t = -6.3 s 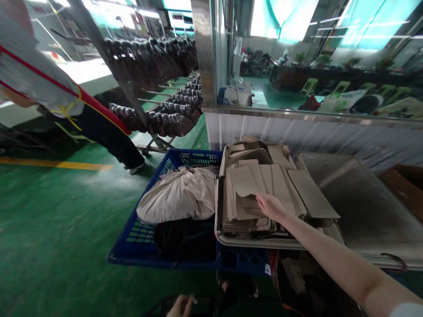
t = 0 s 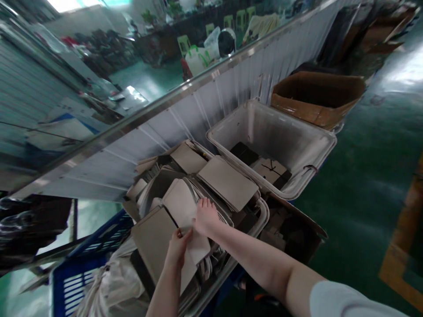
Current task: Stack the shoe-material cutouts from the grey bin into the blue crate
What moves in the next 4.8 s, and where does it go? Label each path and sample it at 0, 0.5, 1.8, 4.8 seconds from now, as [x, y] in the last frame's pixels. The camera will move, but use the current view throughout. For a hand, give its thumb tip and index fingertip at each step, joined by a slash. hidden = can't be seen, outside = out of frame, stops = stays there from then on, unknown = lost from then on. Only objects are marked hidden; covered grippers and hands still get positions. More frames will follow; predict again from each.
thick stack of grey-beige cutouts: [188, 217] [190, 216] [196, 219] [172, 307]
left hand: [193, 228]/[188, 227] [193, 228]/[189, 226] [182, 231]/[180, 226] unknown
right hand: [192, 220]/[201, 200] [197, 212]/[202, 198] [196, 215]/[196, 206] [152, 279]/[169, 248]

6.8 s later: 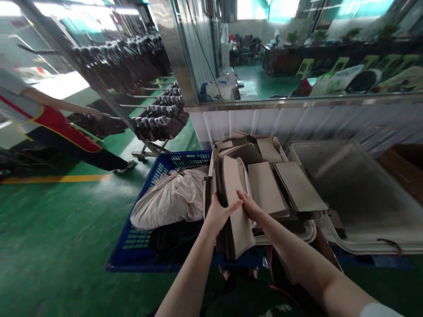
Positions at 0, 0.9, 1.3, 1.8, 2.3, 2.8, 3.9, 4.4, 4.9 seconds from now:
thick stack of grey-beige cutouts: [234, 207] [243, 196] [240, 195] [239, 194] [240, 195] [237, 194] stops
left hand: [239, 203]/[227, 191] [240, 191]/[235, 187] [237, 195]/[233, 191] [236, 196]/[232, 190] [235, 196]/[232, 190] [230, 198]/[228, 192] [239, 201]/[236, 200] stops

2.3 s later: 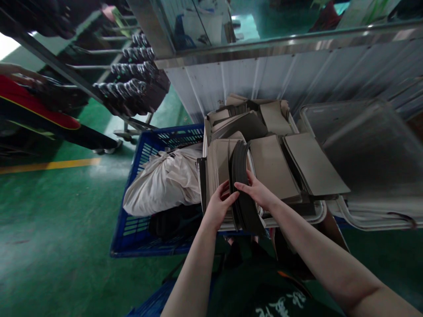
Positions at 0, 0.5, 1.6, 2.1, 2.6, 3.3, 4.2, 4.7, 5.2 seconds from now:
thick stack of grey-beige cutouts: [243, 189] [238, 188] [237, 186] stops
left hand: [237, 193]/[231, 181] [230, 194]/[226, 184] [243, 199]/[237, 195] [240, 198]/[238, 195] [240, 199]/[238, 195] [245, 200]/[242, 197] [246, 199]/[241, 197] [242, 200]/[239, 199] [250, 201]/[243, 199]

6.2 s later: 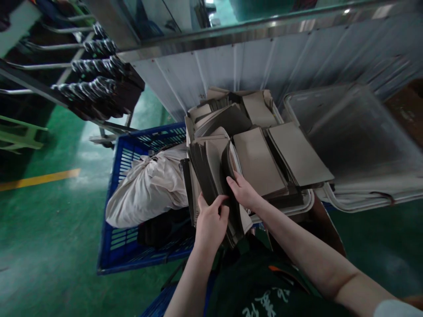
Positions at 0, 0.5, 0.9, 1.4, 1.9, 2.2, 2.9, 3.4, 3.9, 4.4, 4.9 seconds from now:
thick stack of grey-beige cutouts: [215, 185] [223, 181] [228, 182] [231, 184] [226, 188] [228, 187] [230, 186] [231, 188] [223, 190] [216, 193] [223, 194]
thin bunch of grey-beige cutouts: [258, 161] [258, 161] [258, 161] [260, 159] [258, 160] [257, 160] [255, 159] [252, 160] [273, 180] [252, 196] [237, 195]
left hand: [226, 204]/[227, 196] [235, 200]/[229, 196] [239, 197]/[232, 197] [240, 197]/[231, 196] [236, 197]/[228, 198] [236, 197]/[229, 200] [238, 196]/[231, 199] [238, 196]/[230, 198] [231, 200]/[225, 204] [227, 201]/[223, 202] [233, 198]/[223, 199]
right hand: [228, 178]/[224, 169] [232, 178]/[229, 169] [276, 169]/[280, 160] [277, 161]/[273, 160] [276, 165]/[274, 165] [275, 166]/[273, 165] [272, 166]/[268, 165] [271, 166]/[266, 159] [326, 147]/[309, 153] [228, 169]/[223, 179] [224, 171]/[218, 159]

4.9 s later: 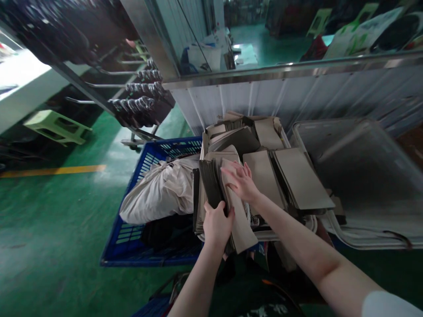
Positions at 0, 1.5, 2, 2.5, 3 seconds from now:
thick stack of grey-beige cutouts: [226, 203] [238, 203] [227, 217] outside hidden
left hand: [234, 207]/[226, 207] [239, 204]/[217, 184] [218, 213]/[205, 195] outside unknown
right hand: [230, 183]/[226, 173] [271, 179]/[277, 173] [240, 195]/[240, 190] outside/[168, 308] unknown

